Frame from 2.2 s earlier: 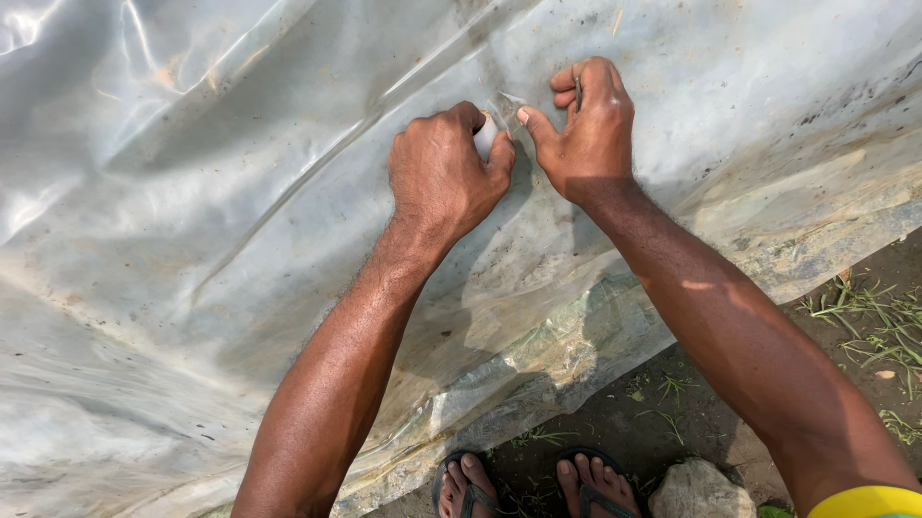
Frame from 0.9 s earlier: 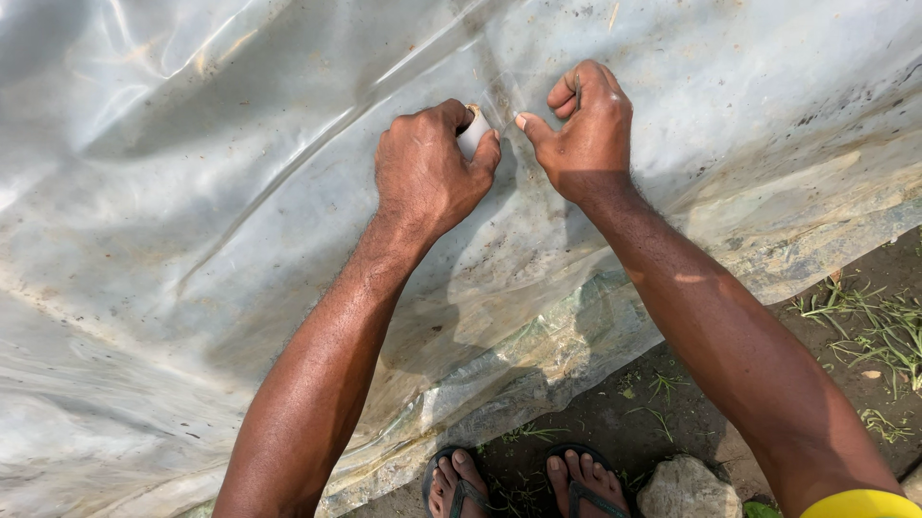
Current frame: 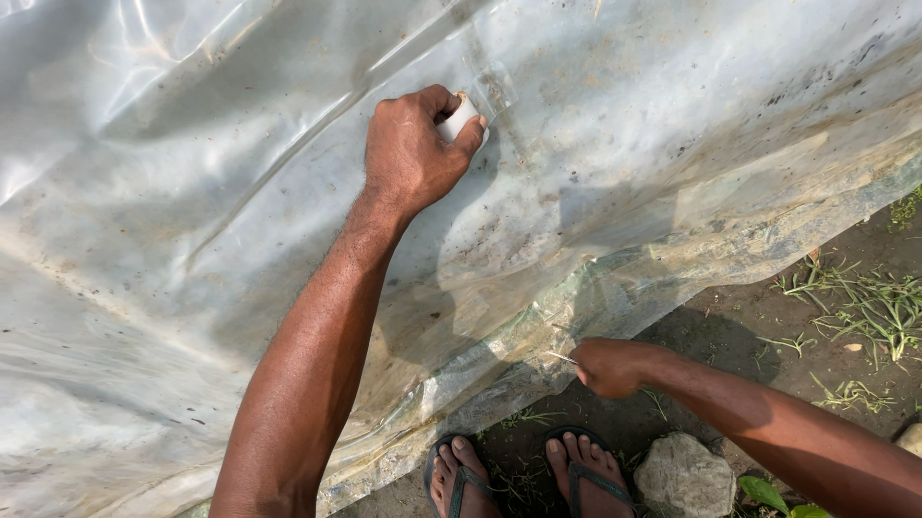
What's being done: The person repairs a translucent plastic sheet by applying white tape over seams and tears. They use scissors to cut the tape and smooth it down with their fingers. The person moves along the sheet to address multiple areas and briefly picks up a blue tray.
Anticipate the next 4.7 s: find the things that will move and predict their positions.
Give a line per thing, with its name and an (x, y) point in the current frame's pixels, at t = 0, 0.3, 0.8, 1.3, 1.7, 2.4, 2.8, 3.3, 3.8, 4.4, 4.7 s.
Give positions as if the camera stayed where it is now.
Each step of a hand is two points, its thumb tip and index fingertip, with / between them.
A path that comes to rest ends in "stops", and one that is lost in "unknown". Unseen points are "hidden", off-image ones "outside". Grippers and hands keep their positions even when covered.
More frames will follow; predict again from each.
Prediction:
small pink-handled scissors: (568, 360) (560, 313) (559, 229) (531, 180) (520, 162) (513, 153) (512, 153) (512, 151) (510, 148) (504, 141) (500, 135)
left hand: (477, 124)/(454, 115) (476, 125)/(454, 116) (473, 126)/(454, 122) (472, 123)/(454, 121) (471, 120)/(457, 118) (467, 118)/(453, 122) stops
right hand: (585, 379)/(586, 382) (565, 330)/(574, 329) (554, 245)/(534, 238) (535, 209)/(516, 192) (526, 196)/(504, 172) (518, 188)/(500, 165) (518, 188)/(500, 169) (518, 186)/(499, 166) (515, 185)/(496, 162) (508, 178)/(491, 153) (503, 172)/(488, 148)

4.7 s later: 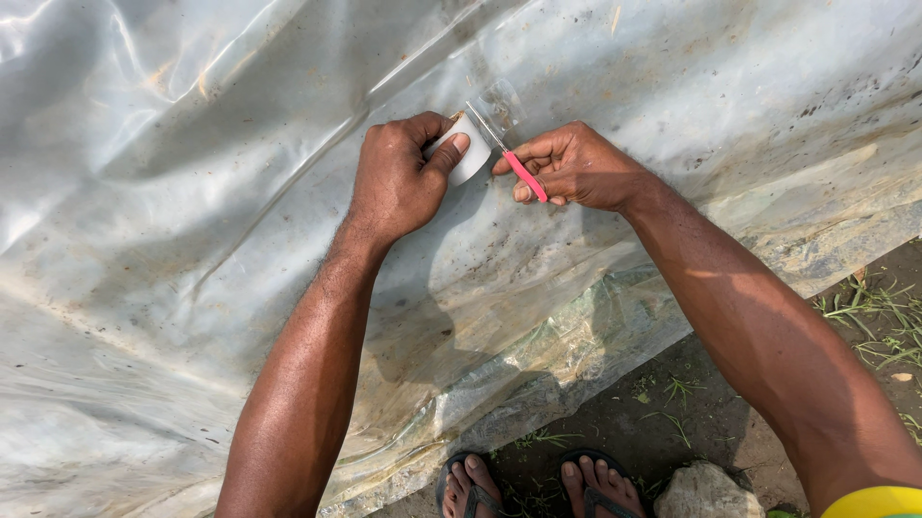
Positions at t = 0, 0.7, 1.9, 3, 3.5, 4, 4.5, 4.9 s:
white tape roll: (461, 150) (449, 170) (443, 196) stops
small pink-handled scissors: (510, 157) (507, 146) (516, 201) (538, 162) (519, 221) (514, 206) (531, 199) (517, 178)
left hand: (466, 141)/(456, 143) (454, 160)/(451, 162) (442, 177)/(435, 92) (453, 183)/(453, 101) (449, 184)/(453, 104) (446, 182)/(454, 104) (449, 184)/(455, 103) (452, 187)/(457, 104)
right hand: (512, 196)/(498, 169) (516, 189)/(496, 163) (524, 186)/(485, 105) (546, 140)/(507, 72) (533, 187)/(494, 128) (518, 187)/(486, 120) (538, 193)/(515, 115) (532, 168)/(501, 81)

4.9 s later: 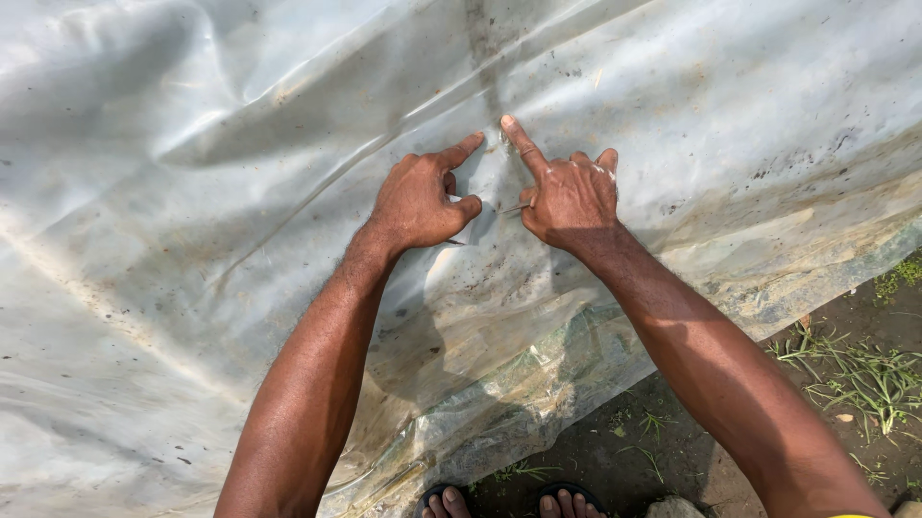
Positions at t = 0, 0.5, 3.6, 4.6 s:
white tape roll: (461, 219) (453, 226) hidden outside
small pink-handled scissors: (520, 209) (532, 242) (681, 322) hidden
right hand: (533, 202)/(514, 125) (543, 223)/(518, 181) (707, 331)/(684, 322) outside

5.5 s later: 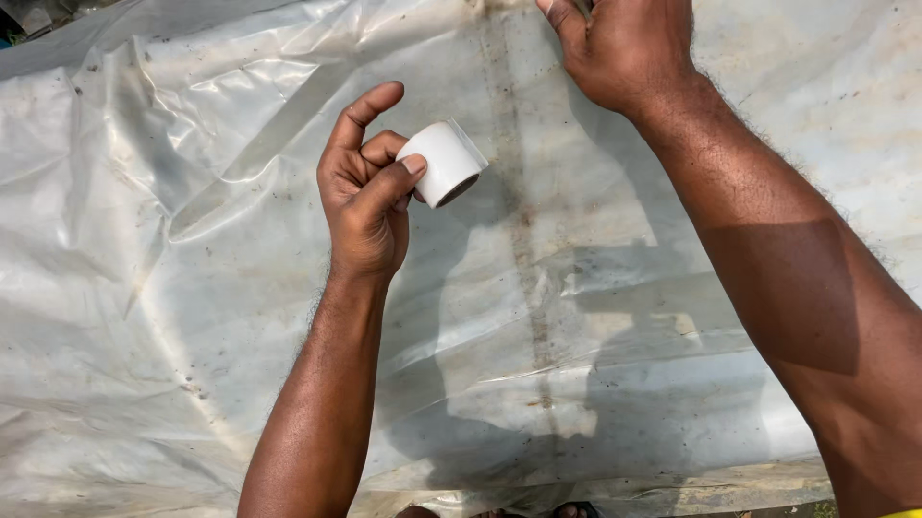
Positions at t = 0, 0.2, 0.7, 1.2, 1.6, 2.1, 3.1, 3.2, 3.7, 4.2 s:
white tape roll: (442, 163) (444, 178) (397, 227) (342, 316) (279, 358) (254, 407) (252, 283) (268, 250) (463, 188) (706, 127)
small pink-handled scissors: hidden hidden outside outside outside outside (591, 187) (574, 325) hidden hidden
left hand: (413, 167)/(395, 94) (420, 175)/(402, 110) (374, 223)/(357, 163) (320, 307)/(310, 250) (250, 353)/(245, 286) (231, 404)/(225, 332) (222, 300)/(208, 241) (244, 262)/(225, 209) (441, 199)/(381, 133) (267, 199)/(206, 173)
right hand: outside (507, 8)/outside (485, 16)/outside (484, 14)/outside (474, 7)/outside (465, 9)/outside (545, 201)/(556, 173) (519, 332)/(521, 304) (465, 279)/(486, 230) (687, 167)/(699, 161)

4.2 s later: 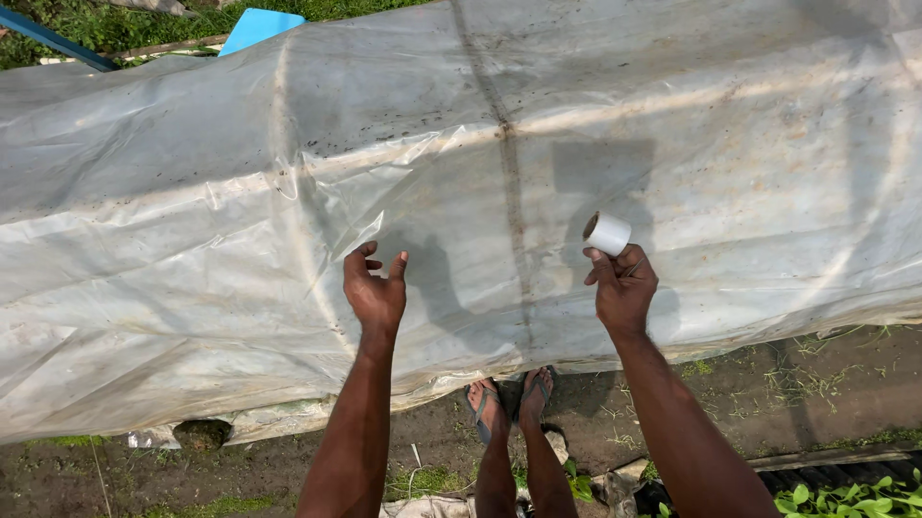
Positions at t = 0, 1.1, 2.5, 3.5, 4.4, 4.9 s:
white tape roll: (606, 233) (598, 59) (578, 154) (580, 201) (557, 233) (539, 258)
large translucent plastic sheet: (461, 201) (444, 202) (468, 197) (489, 245) stops
left hand: (407, 255)/(377, 243) (306, 249)/(301, 257) (341, 288)/(335, 288) (541, 198)/(533, 153) (524, 301)/(522, 282) (541, 287)/(534, 269)
right hand: (596, 251)/(602, 247) (596, 77)/(607, 60) (578, 170)/(585, 162) (582, 210)/(591, 200) (561, 251)/(559, 246) (540, 280)/(544, 269)

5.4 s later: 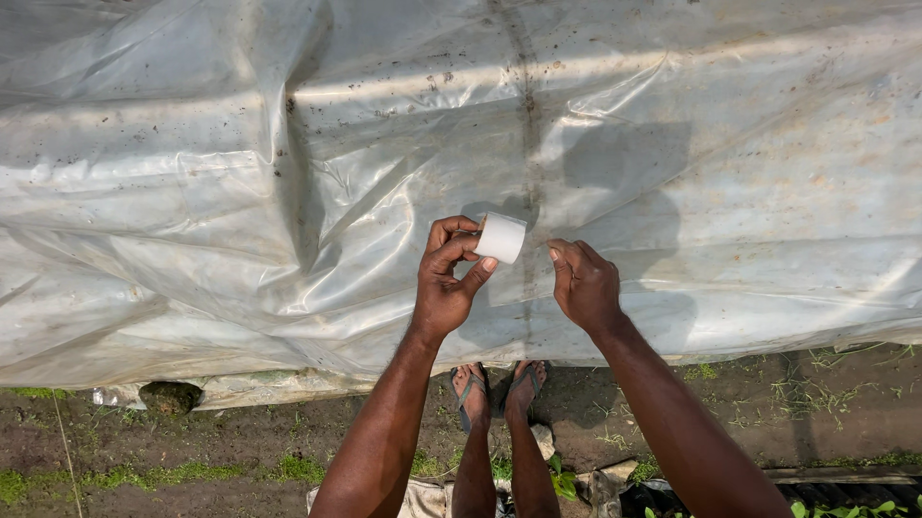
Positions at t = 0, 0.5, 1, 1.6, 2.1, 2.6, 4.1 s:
white tape roll: (500, 237) (499, 173) (526, 164) (519, 162) (518, 166) (501, 146) (498, 123)
small pink-handled scissors: hidden (588, 187) (586, 173) (583, 155) (569, 179) (571, 150) hidden
left hand: (496, 259)/(492, 242) (495, 197)/(486, 177) (517, 184)/(515, 166) (512, 185)/(516, 166) (516, 189)/(515, 160) (510, 161)/(501, 148) (521, 132)/(502, 112)
right hand: (557, 252)/(553, 244) (534, 164)/(520, 127) (557, 164)/(535, 132) (541, 158)/(539, 155) (540, 154)/(542, 156) (539, 138)/(540, 139) (541, 110)/(548, 118)

